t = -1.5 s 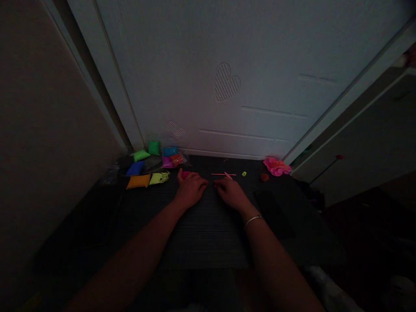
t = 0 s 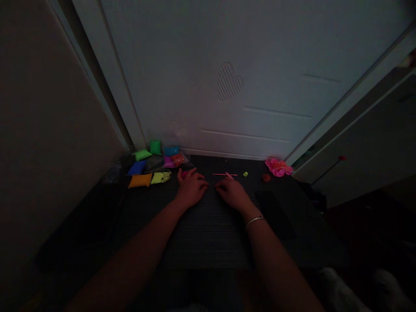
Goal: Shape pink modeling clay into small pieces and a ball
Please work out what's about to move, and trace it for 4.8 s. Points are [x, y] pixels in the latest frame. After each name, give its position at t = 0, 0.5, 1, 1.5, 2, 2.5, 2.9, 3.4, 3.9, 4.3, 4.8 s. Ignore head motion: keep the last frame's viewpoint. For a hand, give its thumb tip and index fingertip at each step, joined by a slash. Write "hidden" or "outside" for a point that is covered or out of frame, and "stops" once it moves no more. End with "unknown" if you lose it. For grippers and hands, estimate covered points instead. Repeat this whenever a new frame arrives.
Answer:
left hand: [206, 187]/[209, 186] [199, 182]/[204, 179] [206, 186]/[207, 185] stops

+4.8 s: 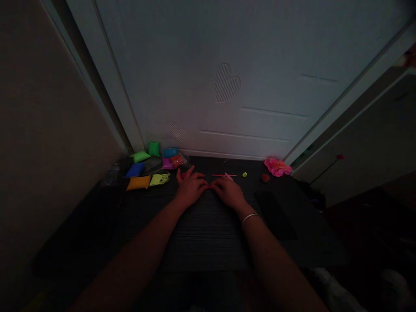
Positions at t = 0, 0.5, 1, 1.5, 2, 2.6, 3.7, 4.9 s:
large pink clay lump: [184, 175] [184, 175] [184, 175] [190, 179] [203, 176] [206, 181] [200, 188] [199, 190]
left hand: [207, 187]/[208, 186] [207, 186]/[208, 186] [207, 187]/[209, 186] [194, 183]/[196, 172] [204, 179]/[206, 167] [207, 183]/[208, 175] [209, 191]/[206, 182] [208, 186]/[208, 180]
right hand: [213, 186]/[211, 188] [213, 185]/[210, 185] [212, 188]/[210, 186] [220, 180]/[215, 178] [213, 184]/[211, 174] [212, 187]/[209, 180] [208, 194]/[205, 190] [212, 186]/[209, 183]

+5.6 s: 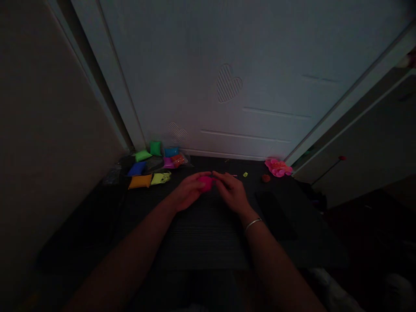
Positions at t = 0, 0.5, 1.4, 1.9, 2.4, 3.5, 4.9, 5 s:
small pink clay piece: hidden [217, 179] [226, 174] [223, 175] [225, 175] [225, 172] hidden hidden
left hand: [207, 184]/[211, 174] [212, 191]/[214, 179] [197, 185]/[203, 180] [212, 188]/[216, 186] [211, 189]/[215, 183] [202, 180]/[205, 177] [210, 186]/[212, 186] [211, 186]/[212, 185]
right hand: [216, 184]/[210, 175] [217, 182]/[216, 181] [231, 171]/[230, 173] [226, 173]/[227, 170] [226, 173]/[225, 175] [226, 175]/[223, 171] [219, 184]/[219, 187] [220, 184]/[218, 186]

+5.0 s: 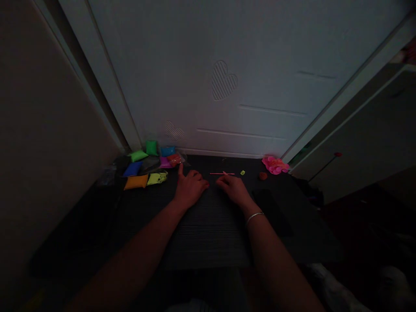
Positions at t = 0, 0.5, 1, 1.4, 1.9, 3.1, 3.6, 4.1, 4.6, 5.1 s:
large pink clay lump: hidden hidden hidden hidden hidden hidden hidden [186, 183] [197, 176] [198, 183]
left hand: [208, 185]/[209, 184] [208, 185]/[209, 184] [208, 186]/[209, 185] [209, 186]/[209, 185] [209, 186]/[209, 185] [197, 179]/[203, 176] [195, 178]/[202, 172] [188, 174]/[192, 165] [203, 185]/[202, 168] [207, 190]/[205, 182]
right hand: [217, 182]/[215, 184] [216, 185]/[213, 184] [214, 187]/[211, 187] [213, 187]/[211, 187] [213, 187]/[211, 185] [217, 188]/[208, 183] [217, 186]/[209, 178] [214, 184]/[211, 181] [209, 187]/[207, 175] [206, 192]/[202, 186]

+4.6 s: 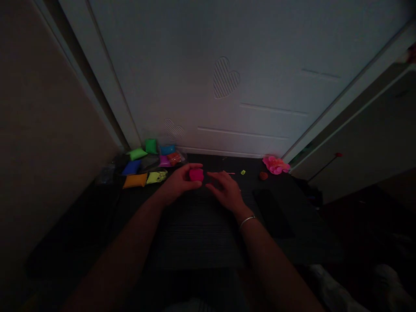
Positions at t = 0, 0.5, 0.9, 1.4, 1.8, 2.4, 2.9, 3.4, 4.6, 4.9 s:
large pink clay lump: [196, 175] [198, 182] [197, 190] [196, 192] [196, 193] [195, 191] [198, 190] [198, 191] [196, 186] [191, 178]
left hand: [203, 184]/[202, 167] [206, 189]/[204, 181] [205, 187]/[205, 188] [206, 188]/[204, 189] [206, 188]/[206, 191] [206, 187]/[204, 190] [208, 184]/[207, 187] [208, 183]/[205, 189] [207, 181]/[205, 186] [196, 171]/[196, 171]
right hand: [208, 186]/[206, 174] [205, 192]/[201, 185] [205, 193]/[201, 181] [205, 192]/[201, 184] [207, 191]/[204, 188] [208, 190]/[205, 189] [207, 190]/[203, 179] [207, 188]/[204, 184] [209, 186]/[206, 182] [227, 172]/[222, 166]

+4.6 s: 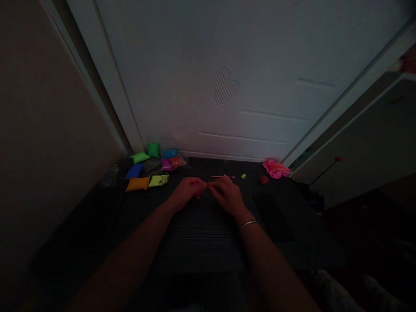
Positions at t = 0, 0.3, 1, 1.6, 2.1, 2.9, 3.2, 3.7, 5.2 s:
large pink clay lump: [198, 190] [193, 182] [192, 172] [191, 176] [196, 182] [199, 200] [196, 199] hidden [187, 178]
small pink clay piece: hidden [225, 171] [208, 190] [219, 175] [225, 172] [213, 184] [214, 180] [225, 172] hidden
left hand: [208, 185]/[206, 190] [198, 174]/[197, 175] [193, 171]/[194, 163] [200, 176]/[198, 168] [200, 187]/[203, 175] [212, 188]/[214, 184] [211, 192]/[213, 183] [191, 187]/[200, 180] [208, 190]/[212, 184]
right hand: [210, 189]/[207, 186] [228, 176]/[224, 170] [206, 194]/[208, 190] [222, 178]/[221, 173] [228, 174]/[225, 168] [211, 189]/[211, 183] [216, 185]/[217, 181] [226, 174]/[224, 171] [219, 181]/[218, 183]

